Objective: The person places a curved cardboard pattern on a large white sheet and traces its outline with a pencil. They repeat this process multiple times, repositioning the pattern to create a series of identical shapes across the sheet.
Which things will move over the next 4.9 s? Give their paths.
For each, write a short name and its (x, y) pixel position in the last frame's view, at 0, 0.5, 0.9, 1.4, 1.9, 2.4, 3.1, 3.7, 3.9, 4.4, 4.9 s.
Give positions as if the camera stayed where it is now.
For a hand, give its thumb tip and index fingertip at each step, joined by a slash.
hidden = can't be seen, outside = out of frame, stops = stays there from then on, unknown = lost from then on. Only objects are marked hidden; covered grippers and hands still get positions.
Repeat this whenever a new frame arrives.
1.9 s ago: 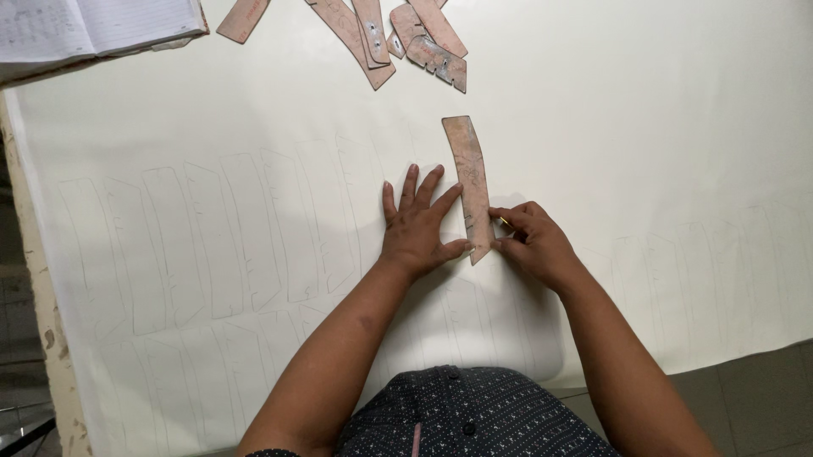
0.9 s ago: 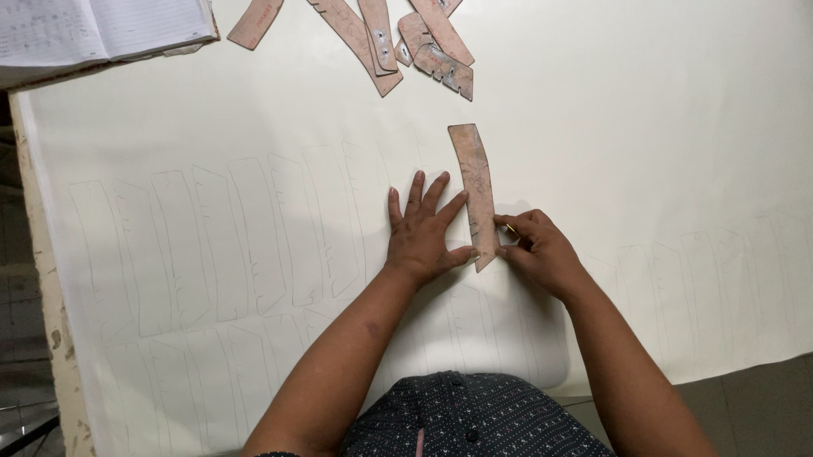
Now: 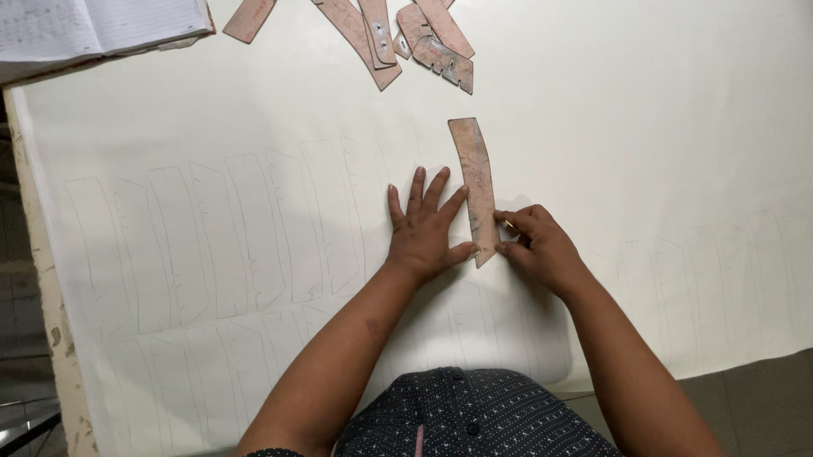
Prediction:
thin yellow pencil: (511, 225) (497, 180) (471, 200) (456, 118) (469, 106) (498, 201) (489, 276) (486, 257) (483, 257) (482, 230) (476, 217)
left hand: (472, 253)/(467, 195) (492, 252)/(482, 212) (491, 249)/(485, 223) (483, 243)/(482, 233) (480, 241)/(482, 231) (484, 233)/(485, 204) (462, 240)/(470, 241) (464, 238)/(472, 240) (463, 234)/(473, 235) (461, 212)/(476, 215) (461, 203)/(475, 208)
right hand: (500, 248)/(496, 215) (500, 187)/(497, 184) (467, 206)/(470, 206) (455, 126)/(455, 122) (467, 106)/(468, 104) (500, 201)/(503, 197) (490, 282)/(490, 274) (489, 260)/(489, 254) (487, 259)/(486, 253) (483, 238)/(483, 232) (477, 221)/(476, 215)

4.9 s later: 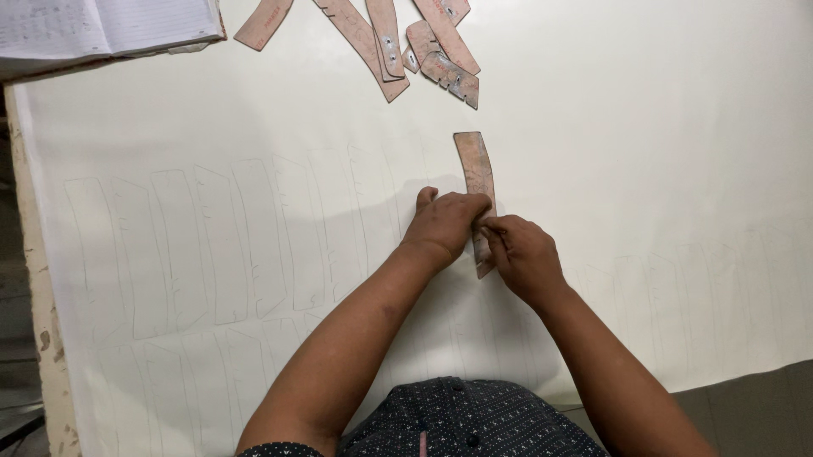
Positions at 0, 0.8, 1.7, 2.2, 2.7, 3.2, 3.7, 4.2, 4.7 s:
curved notched cardboard pattern: (480, 190) (542, 198) (574, 233) (556, 215) (536, 190) stops
thin yellow pencil: (485, 227) (573, 221) (600, 259) hidden hidden hidden hidden hidden hidden
left hand: (471, 213)/(484, 219) (455, 247)/(454, 217) (479, 244)/(476, 215) (542, 228)/(528, 178) (535, 225)/(519, 174) (534, 229)/(518, 176) (534, 230)/(519, 179) (531, 227)/(520, 185) (528, 235)/(529, 202)
right hand: (486, 231)/(485, 225) (544, 232)/(575, 208) (585, 298)/(589, 239) (591, 286)/(570, 203) (563, 253)/(552, 196) (557, 253)/(551, 198) stops

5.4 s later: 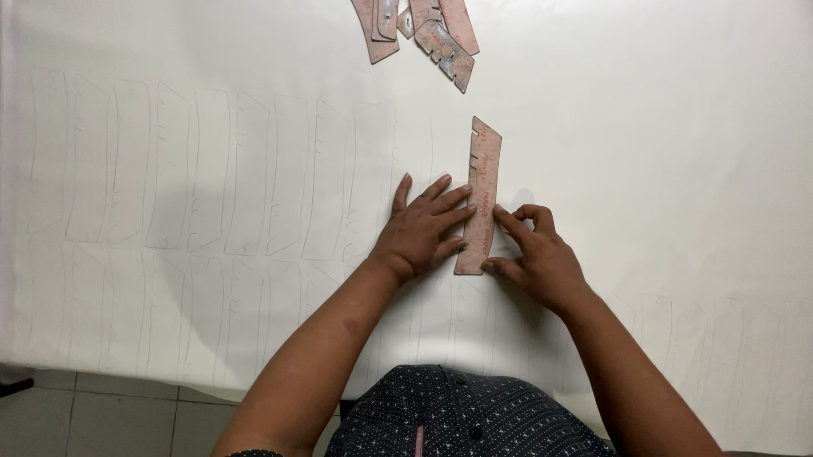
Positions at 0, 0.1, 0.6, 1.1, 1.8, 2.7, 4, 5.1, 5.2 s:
thin yellow pencil: hidden hidden (482, 209) (457, 250) (484, 161) (483, 123) (509, 137) (484, 285) (511, 285)
left hand: (466, 244)/(475, 209) (464, 244)/(474, 213) (492, 274)/(489, 245) (502, 282)/(498, 261) (506, 235)/(478, 200) (499, 229)/(473, 188) (463, 237)/(479, 212) (475, 254)/(478, 209) (488, 269)/(477, 211)
right hand: (484, 269)/(499, 209) (485, 268)/(499, 210) (476, 220)/(475, 214) (451, 264)/(453, 261) (485, 164)/(486, 165) (484, 123)/(485, 121) (515, 132)/(517, 130) (483, 284)/(484, 282) (517, 277)/(512, 284)

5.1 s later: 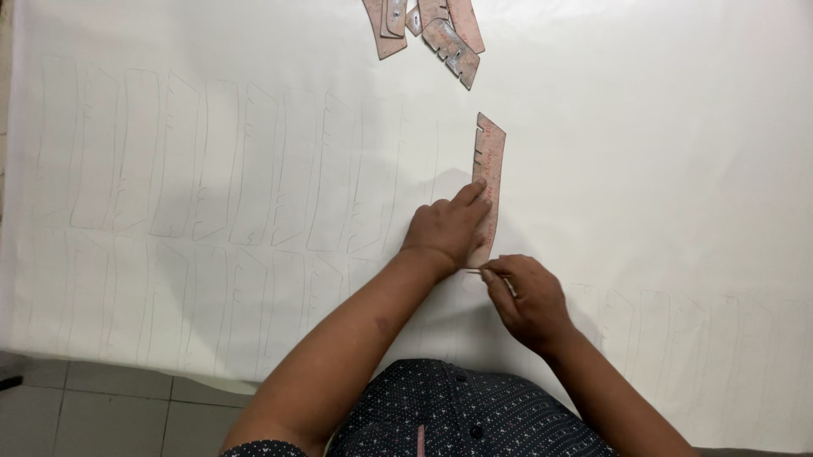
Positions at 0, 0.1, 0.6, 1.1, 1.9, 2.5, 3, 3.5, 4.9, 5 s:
curved notched cardboard pattern: (488, 193) (489, 193) (518, 180) (533, 202) (528, 195) (528, 197) (528, 196) (528, 196) (526, 180) (527, 180)
thin yellow pencil: (490, 274) (517, 274) (569, 279) (565, 233) (552, 246) (552, 247) (553, 247) (554, 250) (519, 200) (517, 199)
left hand: (482, 245)/(485, 201) (494, 259)/(483, 203) (471, 220)/(463, 219) (511, 255)/(512, 193) stops
right hand: (490, 273)/(490, 272) (523, 267)/(518, 274) (575, 257)/(550, 259) (538, 236)/(550, 232) (530, 262)/(534, 226) (530, 265)/(534, 229) (530, 262)/(534, 227) (529, 264)/(534, 228) (517, 204)/(518, 208) (515, 204)/(516, 208)

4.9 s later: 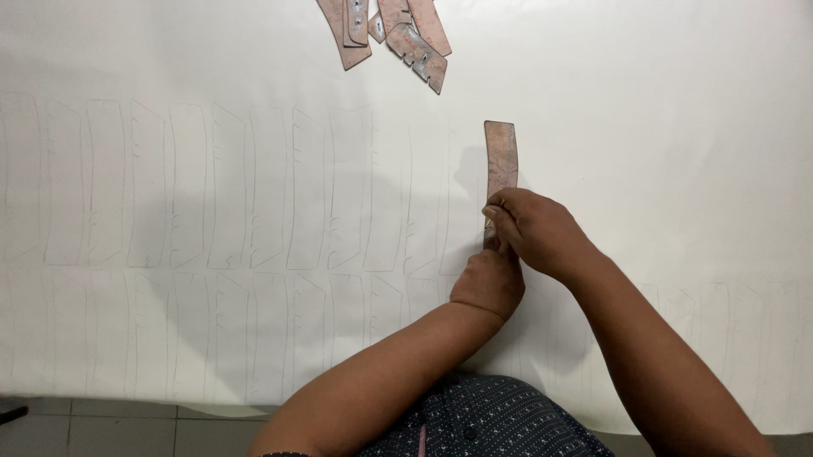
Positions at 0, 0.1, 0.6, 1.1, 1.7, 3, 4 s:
thin yellow pencil: (493, 207) (490, 207) (493, 120) (505, 112) (522, 230) (498, 267) (495, 232)
left hand: (509, 263)/(501, 226) (508, 262)/(502, 235) (498, 254)/(496, 246) (500, 247)/(496, 242) (497, 248)/(498, 233) (481, 233)/(501, 225) (482, 221)/(496, 226)
right hand: (490, 212)/(493, 214) (488, 212)/(491, 214) (494, 125)/(493, 120) (505, 112)/(510, 111) (526, 233)/(528, 228) (504, 273)/(507, 270) (499, 236)/(503, 232)

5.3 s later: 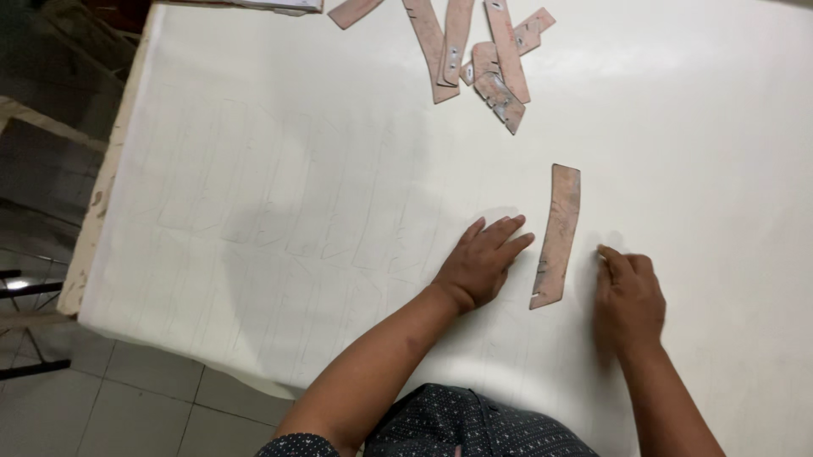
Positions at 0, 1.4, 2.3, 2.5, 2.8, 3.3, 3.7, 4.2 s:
curved notched cardboard pattern: (560, 236) (560, 236) (560, 236) (560, 236) (560, 236) (614, 234) (635, 248) (612, 254)
thin yellow pencil: (602, 256) (613, 268) (612, 273) (613, 275) (613, 277) (649, 249) (700, 251) (649, 297)
left hand: (505, 259)/(529, 235) (417, 253)/(390, 213) (496, 283)/(499, 245) (514, 296)/(517, 260) (516, 298)/(518, 260) (522, 287)/(524, 250) (523, 289)/(524, 253) (564, 291)/(562, 255)
right hand: (603, 266)/(601, 249) (611, 276)/(612, 263) (612, 280)/(615, 263) (609, 280)/(614, 265) (608, 278)/(610, 265) (616, 262)/(656, 236) (679, 251)/(678, 238) (626, 302)/(648, 268)

